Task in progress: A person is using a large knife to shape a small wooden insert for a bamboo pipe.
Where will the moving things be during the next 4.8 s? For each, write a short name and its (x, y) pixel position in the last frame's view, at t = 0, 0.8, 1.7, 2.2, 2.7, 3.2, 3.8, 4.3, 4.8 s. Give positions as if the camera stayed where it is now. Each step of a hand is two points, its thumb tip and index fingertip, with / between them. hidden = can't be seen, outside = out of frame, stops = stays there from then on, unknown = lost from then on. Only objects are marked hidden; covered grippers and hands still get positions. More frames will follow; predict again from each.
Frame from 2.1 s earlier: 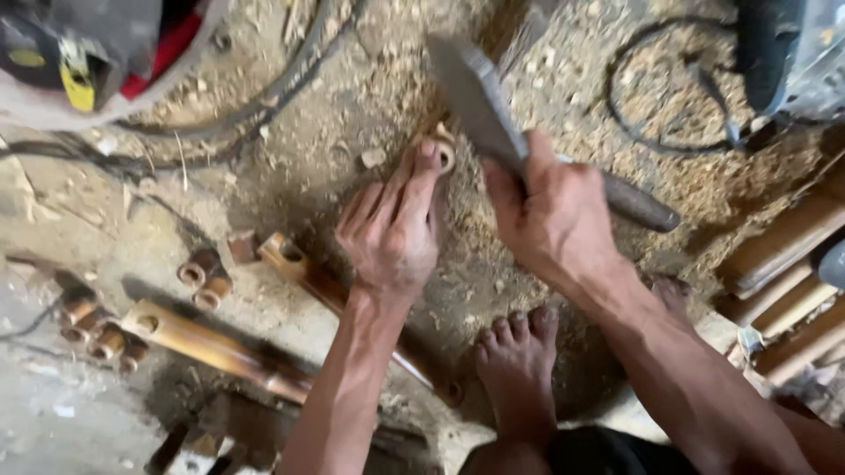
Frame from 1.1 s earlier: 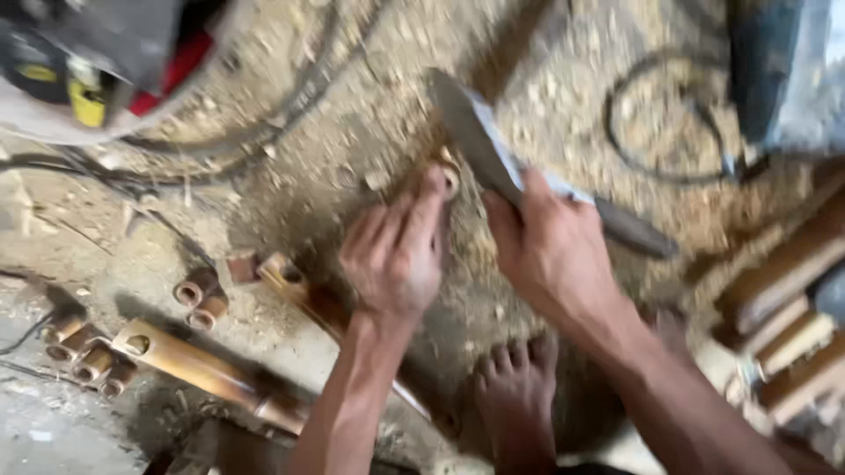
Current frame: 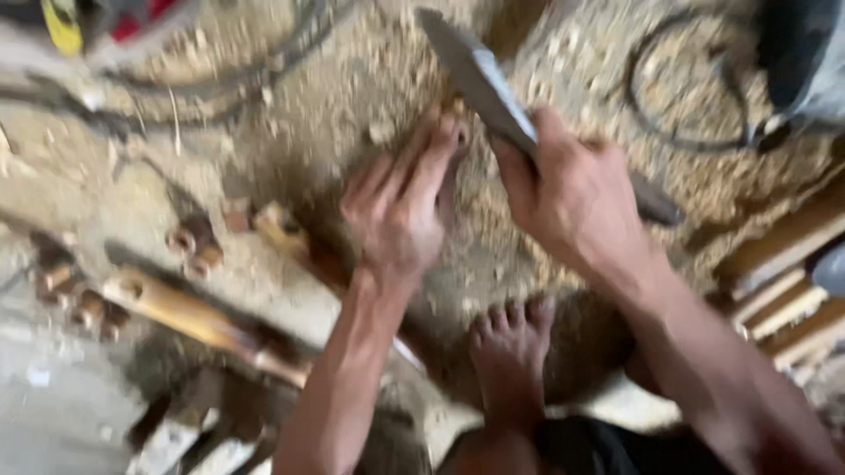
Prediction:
large broad-bladed knife: (499, 106) (481, 107) (644, 75) (619, 196) stops
short bamboo insert: (456, 125) (460, 140) (367, 158) (406, 245) (321, 283) (155, 425) (174, 436) (221, 394) (172, 364)
scorched bamboo pipe with holes: (333, 274) (333, 274) (333, 274) (333, 274) (353, 296) (299, 306) (329, 280) (353, 351) (375, 364)
left hand: (457, 144)/(451, 123) (455, 157)/(450, 132) (360, 184)/(350, 128) (380, 273)/(408, 232) (309, 310)/(284, 279) (234, 425)/(154, 324) (288, 383)/(174, 297) outside/(324, 373) (109, 451)/(288, 377)
right hand: (506, 143)/(522, 151) (511, 133)/(533, 160) (645, 103)/(665, 113) (402, 257)/(391, 209) (322, 303)/(315, 264) (199, 447)/(137, 408) (211, 465)/(179, 420) (218, 444)/(157, 314) (107, 397)/(101, 307)

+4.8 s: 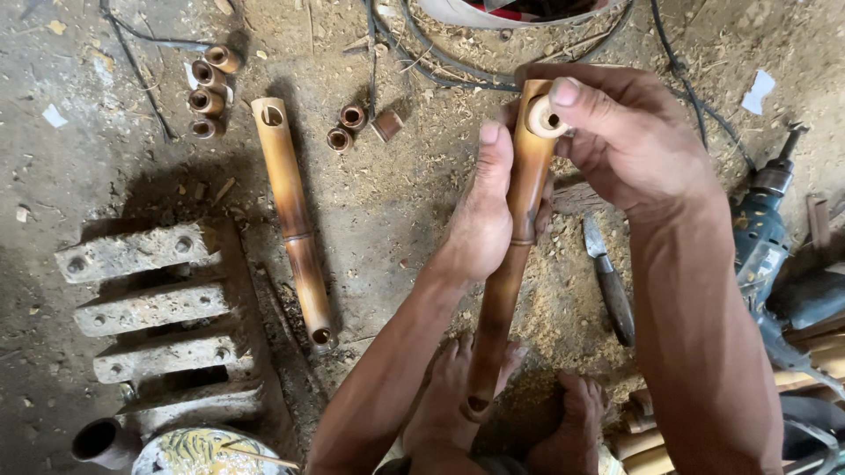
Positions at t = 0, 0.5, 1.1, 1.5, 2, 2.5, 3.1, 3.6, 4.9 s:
small pointed knife with dark handle: (609, 281) (609, 281) (609, 281) (609, 281) (609, 281) (609, 281) (601, 268) (645, 235) (528, 136)
short bamboo insert: (547, 117) (497, 57) outside outside (510, 52) (498, 68) (499, 72) (533, 91) hidden
scorched bamboo pipe with holes: (515, 244) (496, 184) (474, 134) (473, 137) (487, 161) (486, 164) (476, 156) (489, 163) (460, 219)
left hand: (485, 127)/(560, 174) (453, 69)/(532, 107) outside/(490, 48) (416, 2)/(495, 53) (474, 52)/(521, 77) (468, 57)/(527, 98) (450, 66)/(507, 81) (479, 88)/(526, 83) (442, 107)/(489, 144)
right hand: (553, 97)/(525, 75) (602, 28)/(524, 19) (484, 196)/(467, 185) (481, 202)/(461, 200) (469, 214)/(451, 201) (467, 223)/(450, 203) (600, 282)/(613, 284) (589, 213)/(597, 187) (495, 154)/(516, 158)

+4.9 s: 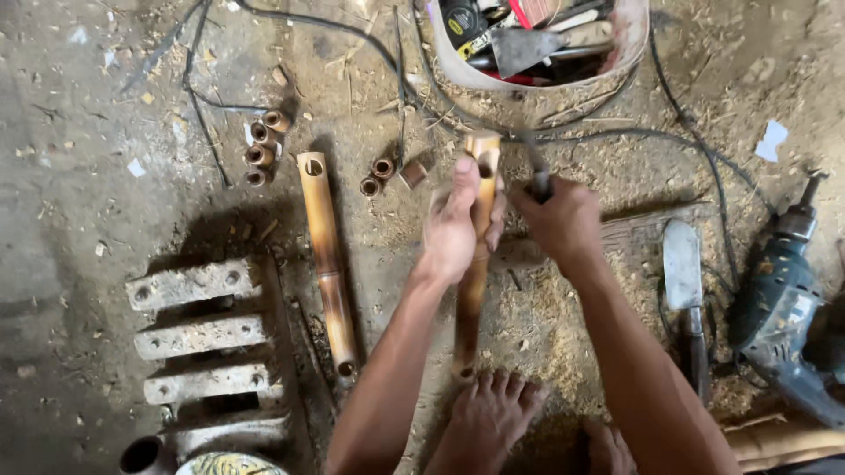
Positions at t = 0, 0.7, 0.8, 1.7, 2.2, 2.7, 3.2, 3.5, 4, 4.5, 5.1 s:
small pointed knife with dark handle: (540, 182) (516, 277) (513, 277) (554, 281) (528, 276) (546, 283) (568, 296) (584, 304) (571, 320) (606, 338) (658, 347)
scorched bamboo pipe with holes: (475, 257) (478, 241) (476, 242) (483, 203) (458, 213) (476, 208) (489, 229) (475, 221) (475, 223) (484, 234) (503, 229)
left hand: (459, 160)/(500, 191) (461, 186)/(488, 165) (465, 193)/(488, 161) (483, 185)/(495, 219) (435, 176)/(470, 154) (461, 187)/(487, 176) (477, 200)/(494, 196) (486, 202)/(482, 168) (507, 232)/(498, 194) (517, 238)/(515, 206) (554, 269)/(541, 212)
right hand: (509, 198)/(529, 202) (483, 288)/(480, 284) (479, 289)/(478, 287) (502, 268)/(505, 277) (478, 273)/(485, 284) (496, 272)/(490, 268) (542, 261)/(492, 228) (563, 274)/(523, 244) (547, 284)/(498, 265) (563, 303)/(524, 305) (625, 327)/(554, 300)

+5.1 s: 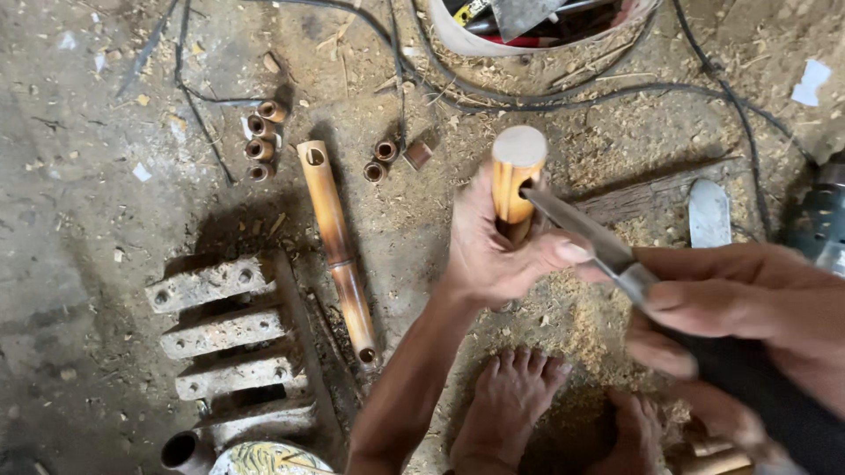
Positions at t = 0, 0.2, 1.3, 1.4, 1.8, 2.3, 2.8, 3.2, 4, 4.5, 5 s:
small pointed knife with dark handle: (693, 336) (764, 329) (616, 284) stops
short bamboo insert: (532, 166) (532, 166) (532, 166) (534, 165) (525, 147) (525, 154) (540, 194) (541, 192) (446, 166) (451, 178) (521, 27)
scorched bamboo pipe with holes: (515, 218) (552, 222) (480, 252) (479, 254) (485, 257) (488, 258) (503, 244) (508, 236) (533, 228) (524, 233) (533, 168)
left hand: (573, 258)/(555, 196) (625, 248)/(579, 210) (488, 162)/(483, 167) (474, 156)/(492, 176) (475, 155)/(501, 189) (494, 163)/(509, 175) (560, 207)/(530, 185) (559, 209)/(535, 182) (370, 117)/(475, 94) (422, 105)/(471, 140) outside
right hand: (654, 313)/(576, 287) (732, 310)/(632, 282) (537, 185)/(544, 152) (528, 184)/(529, 159) (533, 168)/(530, 138) (532, 172)/(533, 143) (573, 189)/(562, 145) (564, 192)/(540, 145) (525, 259)/(533, 242) (531, 270)/(531, 254) (506, 235)/(518, 243)

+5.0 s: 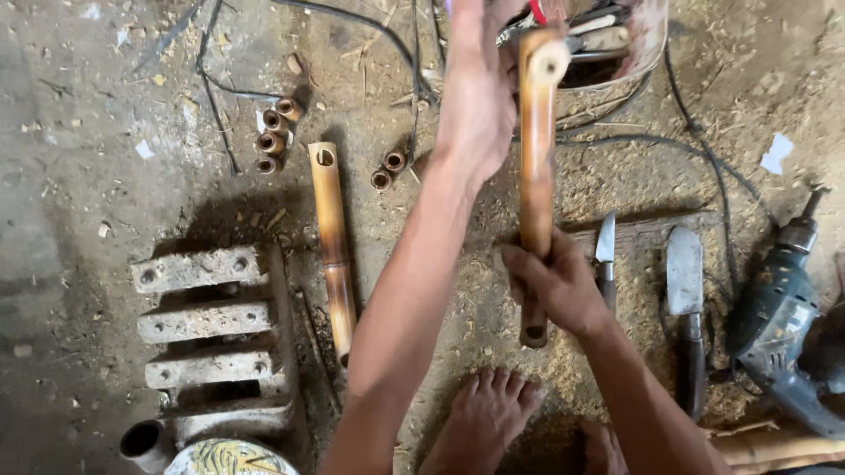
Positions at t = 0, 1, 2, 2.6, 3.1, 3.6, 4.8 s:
short bamboo insert: (549, 62) hidden (479, 363) (454, 369) (464, 366) (466, 366) (474, 405)
scorched bamboo pipe with holes: (536, 191) (518, 167) (449, 247) (425, 255) (455, 247) (461, 249) (487, 280)
short bamboo insert: hidden hidden (492, 156) (480, 153) (533, 176) (554, 179) (520, 144)
left hand: outside (483, 74)/(505, 65) (433, 201)/(457, 212) (417, 210)/(431, 223) (460, 213)/(469, 222) (466, 215)/(472, 196) (502, 182)/(513, 196)
right hand: (505, 250)/(514, 259) (550, 230)/(524, 226) (476, 153)/(468, 150) (484, 169)/(475, 136) (528, 199)/(538, 148) (552, 196)/(550, 153) (518, 157)/(511, 133)

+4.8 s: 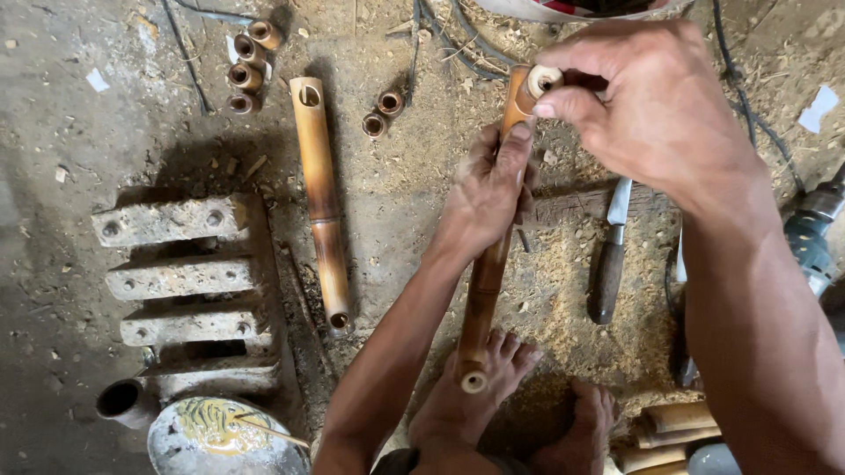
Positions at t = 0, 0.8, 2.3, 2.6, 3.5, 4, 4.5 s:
small pointed knife with dark handle: (611, 247) (611, 247) (611, 247) (604, 247) (597, 191) stops
short bamboo insert: (473, 380) hidden (460, 365) (461, 366) (450, 356) (438, 362) (457, 361)
scorched bamboo pipe with holes: (494, 244) (510, 156) (477, 237) (477, 239) (489, 241) (500, 245) (491, 249)
short bamboo insert: (543, 83) (566, 117) (535, 152) hidden hidden hidden hidden
left hand: (520, 130)/(529, 148) (531, 152)/(498, 107) (493, 139)/(511, 159) (495, 137)/(507, 161) (524, 158)/(532, 170) (535, 182)/(545, 188) (539, 197)/(543, 188)
right hand: (543, 98)/(538, 67) (575, 135)/(597, 95) (541, 163)/(551, 138) (594, 212)/(622, 215) (579, 197)/(593, 218) (571, 201)/(603, 227) (555, 193)/(580, 216)

